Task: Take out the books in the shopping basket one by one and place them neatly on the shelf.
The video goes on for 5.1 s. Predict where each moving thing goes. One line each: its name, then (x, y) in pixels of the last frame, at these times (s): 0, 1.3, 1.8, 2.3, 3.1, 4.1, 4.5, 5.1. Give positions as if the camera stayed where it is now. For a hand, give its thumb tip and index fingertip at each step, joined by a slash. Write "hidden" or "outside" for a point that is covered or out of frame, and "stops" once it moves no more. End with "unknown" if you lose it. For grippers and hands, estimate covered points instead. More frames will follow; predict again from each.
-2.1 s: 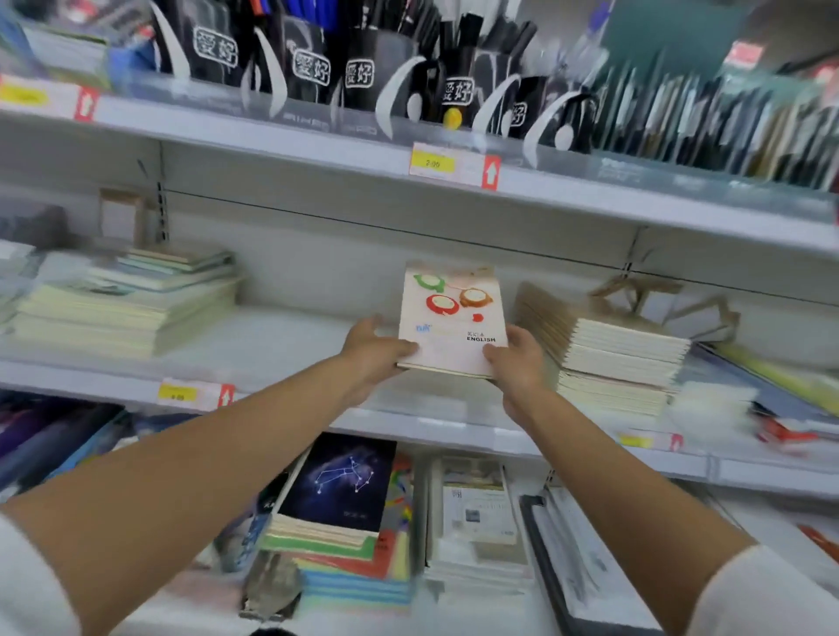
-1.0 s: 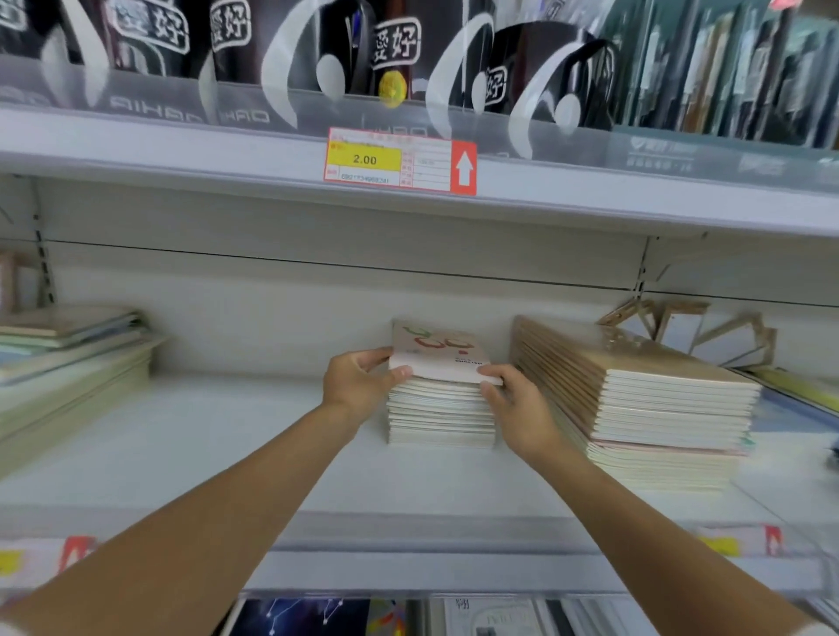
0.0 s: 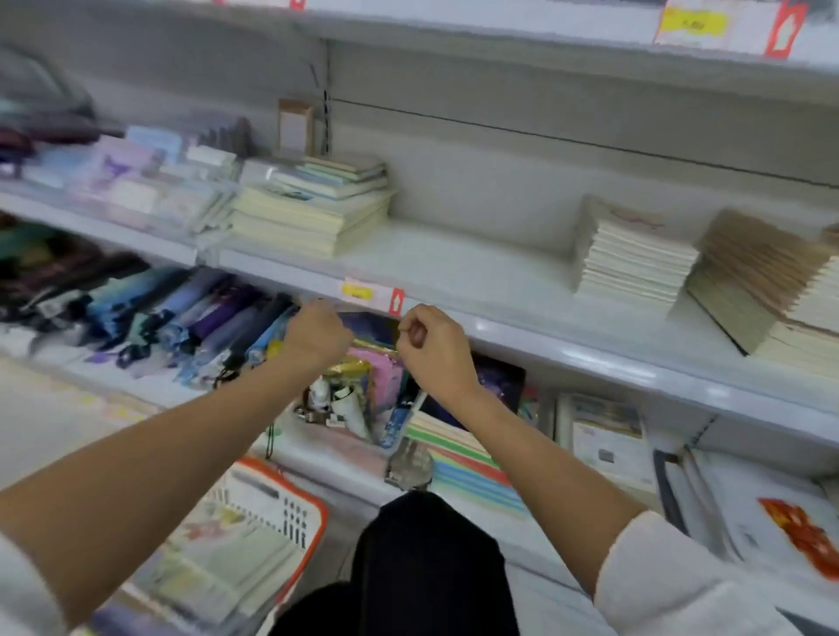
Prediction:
green English exercise book: hidden outside outside outside outside (239, 441) hidden hidden
green English exercise book: hidden (193, 560) (193, 560) (201, 552) outside (264, 412) (551, 266) (677, 220)
left hand: (336, 333)/(333, 347) outside outside outside outside (243, 391)/(248, 374) (491, 297)/(483, 274) (630, 239)/(614, 224)
right hand: (408, 341)/(402, 338) outside outside (206, 604)/(232, 557) outside (342, 421)/(323, 385) (597, 315)/(605, 286) (692, 247)/(702, 241)

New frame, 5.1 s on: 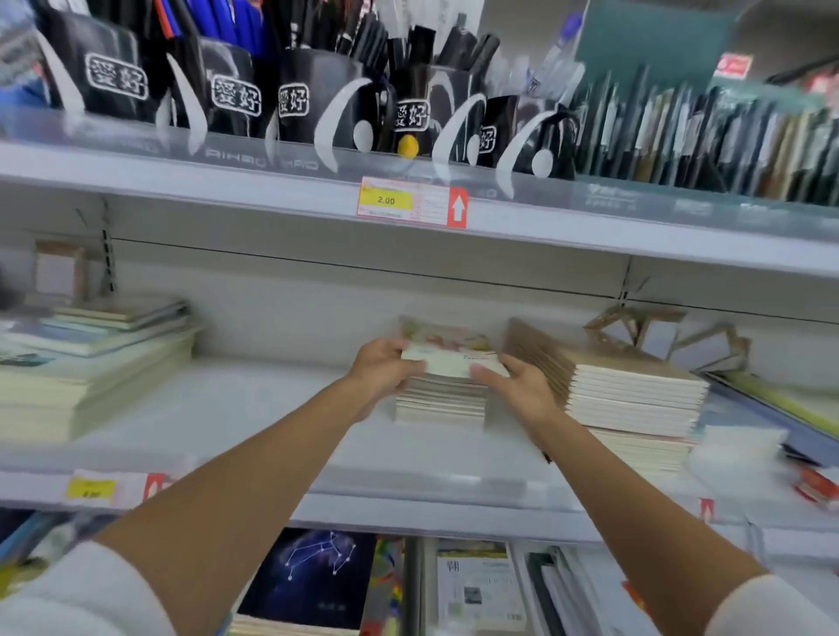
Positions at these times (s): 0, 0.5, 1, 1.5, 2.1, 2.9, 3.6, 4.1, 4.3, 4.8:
green English exercise book: (450, 350) (442, 342) (435, 342) (410, 365) hidden hidden hidden hidden hidden hidden
green English exercise book: outside outside outside outside outside outside outside outside outside (90, 544)
left hand: (423, 367)/(411, 351) (415, 351)/(405, 338) (397, 360)/(391, 351) (117, 498)/(86, 509) outside outside outside outside outside (2, 581)/(29, 574)
right hand: (476, 369)/(488, 358) (462, 361)/(483, 352) (458, 357)/(468, 339) (192, 518)/(183, 522) outside outside outside outside outside (181, 559)/(151, 514)

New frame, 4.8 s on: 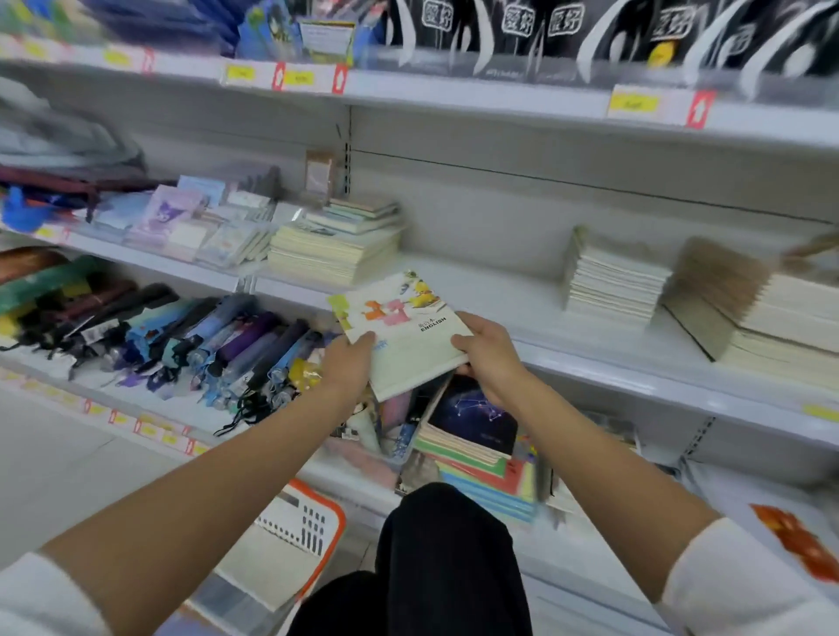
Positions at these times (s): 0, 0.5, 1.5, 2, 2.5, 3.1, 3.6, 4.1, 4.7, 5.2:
green English exercise book: (401, 332) (611, 246) (627, 248) (626, 245) (627, 251) (627, 251) hidden hidden hidden hidden
cream notebook bundled with a blue one: (266, 564) (266, 564) (266, 564) (266, 564) (266, 564) (266, 564) (266, 564) (248, 553) (223, 550) (208, 545)
left hand: (372, 335)/(378, 337) (572, 283)/(564, 259) (603, 257)/(593, 244) (596, 256)/(584, 243) (549, 270)/(540, 277) (308, 398)/(292, 399) (203, 520)/(188, 528) (177, 567)/(184, 572) (190, 544)/(201, 558) (155, 547)/(168, 536)
right hand: (457, 346)/(441, 318) (650, 283)/(648, 255) (657, 275)/(668, 266) (653, 272)/(661, 266) (606, 280)/(602, 269) (359, 416)/(360, 411) (284, 508)/(283, 507) (260, 582)/(274, 563) (219, 588)/(236, 566) (240, 539)/(252, 514)

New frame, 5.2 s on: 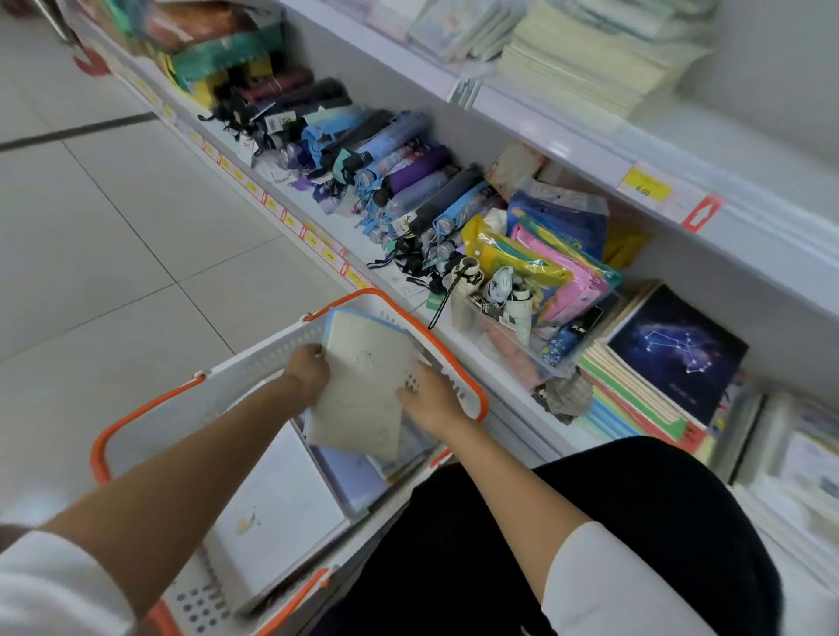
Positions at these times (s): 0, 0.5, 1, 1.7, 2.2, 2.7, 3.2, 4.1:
cream notebook bundled with a blue one: (363, 384) (479, 301) outside outside outside outside outside hidden
left hand: (319, 365)/(328, 358) (421, 276)/(440, 251) outside outside outside outside outside (275, 396)/(274, 401)
right hand: (393, 392)/(403, 369) (513, 344)/(519, 325) outside outside outside outside outside (380, 426)/(395, 432)

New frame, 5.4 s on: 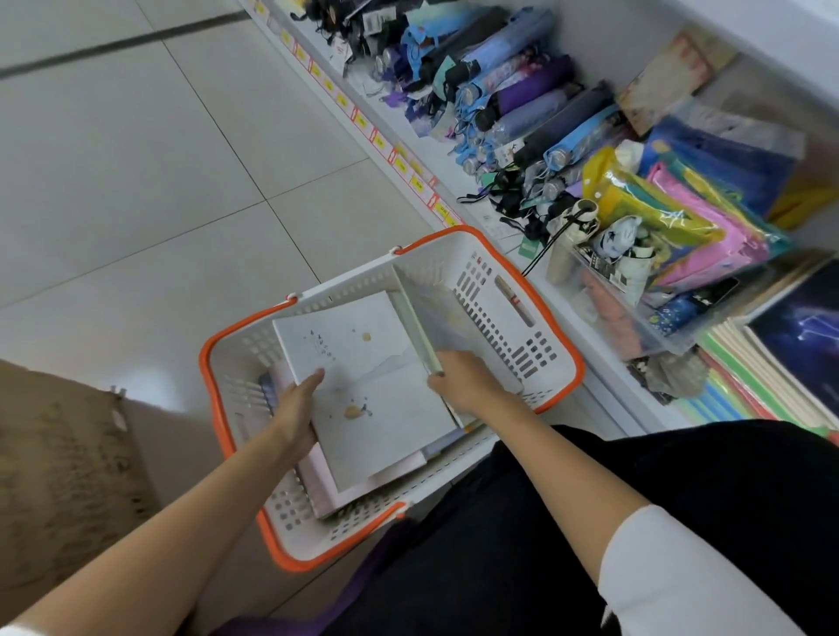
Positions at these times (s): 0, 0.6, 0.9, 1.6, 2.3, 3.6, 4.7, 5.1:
white spiral notebook with small orange motif: (364, 387) (367, 395) (459, 338) hidden hidden hidden hidden hidden
blue illustrated Sunset notebook: (435, 338) (378, 364) (457, 299) outside outside outside hidden hidden
pink spiral notebook: (334, 483) (334, 483) (334, 483) (334, 483) (334, 483) (334, 483) (347, 411) (359, 400)
grey notebook with crescent moon: hidden hidden (546, 467) (546, 467) (546, 467) (546, 467) (444, 349) (445, 346)
left hand: (324, 372)/(330, 366) (350, 360)/(354, 351) (421, 265)/(436, 285) outside outside (547, 229)/(536, 240) (336, 423)/(328, 427) (338, 411)/(314, 415)
right hand: (438, 379)/(449, 381) (423, 372)/(441, 342) (534, 308)/(523, 302) outside outside (641, 264)/(646, 245) (437, 389)/(447, 338) (437, 384)/(449, 345)

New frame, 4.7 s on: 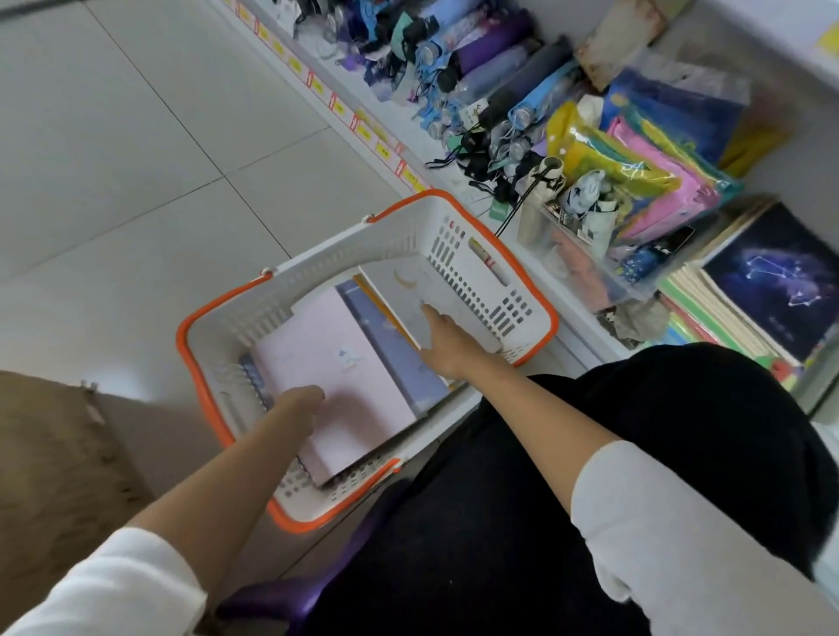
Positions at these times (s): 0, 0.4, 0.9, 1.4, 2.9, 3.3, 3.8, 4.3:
pink spiral notebook: (334, 380) (345, 368) (342, 359) (307, 374) hidden hidden hidden hidden
grey notebook with crescent moon: (426, 308) (426, 307) (421, 299) (364, 355) hidden outside outside outside
left hand: (323, 394)/(316, 399) (324, 382)/(300, 390) (293, 357)/(298, 360) (327, 348)/(320, 348) outside outside outside outside
right hand: (421, 351)/(426, 302) (420, 347)/(429, 310) (418, 354)/(427, 353) (375, 379)/(373, 361) outside outside outside outside

